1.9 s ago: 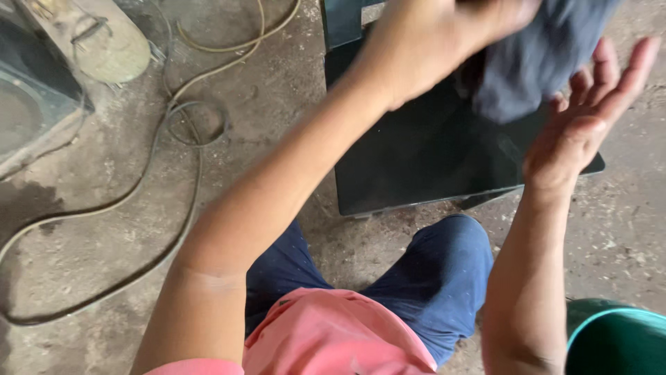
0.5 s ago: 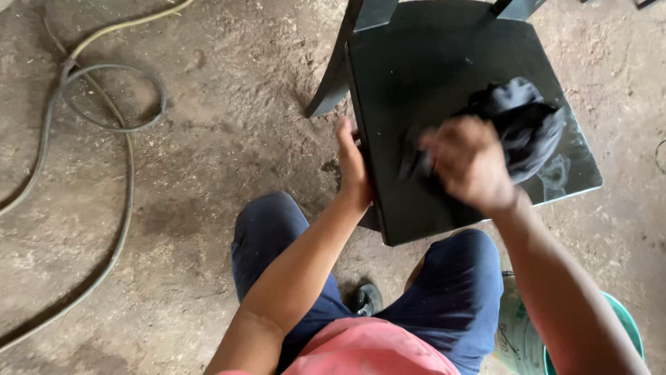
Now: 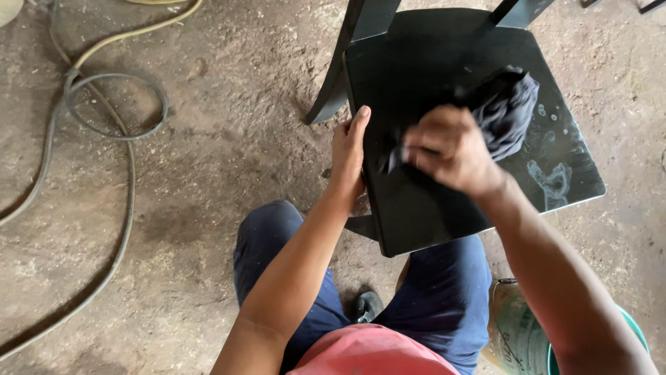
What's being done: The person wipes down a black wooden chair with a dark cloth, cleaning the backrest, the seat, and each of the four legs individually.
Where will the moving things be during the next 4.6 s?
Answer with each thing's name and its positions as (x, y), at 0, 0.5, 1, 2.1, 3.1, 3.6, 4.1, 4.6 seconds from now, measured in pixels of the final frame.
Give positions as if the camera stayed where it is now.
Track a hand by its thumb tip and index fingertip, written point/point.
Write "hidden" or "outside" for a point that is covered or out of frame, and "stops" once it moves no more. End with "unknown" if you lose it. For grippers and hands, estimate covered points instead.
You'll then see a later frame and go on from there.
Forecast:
black wooden chair: (458, 109) (454, 127) (453, 127) (458, 126) (472, 115) (515, 125) (503, 141) (490, 93)
dark grey cloth: (489, 120) (496, 73) (503, 69) (548, 76) (516, 141) (456, 167) (454, 195) (434, 153)
left hand: (362, 107)/(375, 118) (363, 109)/(359, 110) (361, 111)/(357, 111) (362, 107)/(358, 107) (368, 109)/(376, 109) (355, 71)/(307, 39) outside outside
right hand: (412, 154)/(410, 143) (406, 18)/(409, 4) (411, 51)/(394, 37) (480, 21)/(485, 20) (549, 153)/(570, 134) (432, 212)/(453, 169) (433, 241)/(460, 208) (450, 180)/(467, 137)

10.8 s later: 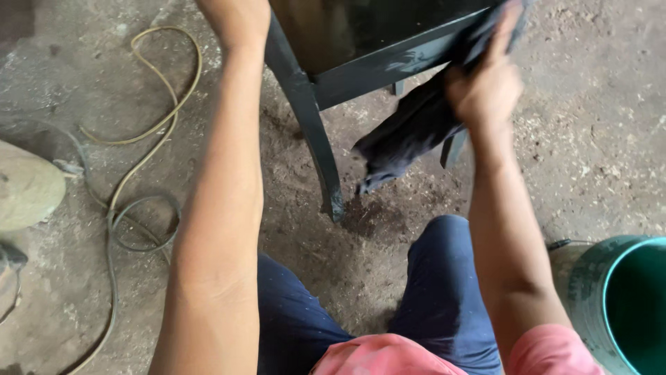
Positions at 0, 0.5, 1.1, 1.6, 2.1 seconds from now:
black wooden chair: hidden hidden (355, 35) (366, 29) (374, 22)
dark grey cloth: (427, 115) (360, 122) (406, 117) (455, 100) (467, 105)
right hand: (451, 69)/(508, 9) (361, 124)/(381, 61) (418, 91)/(463, 26) (486, 33)/(515, 11) (512, 57)/(522, 8)

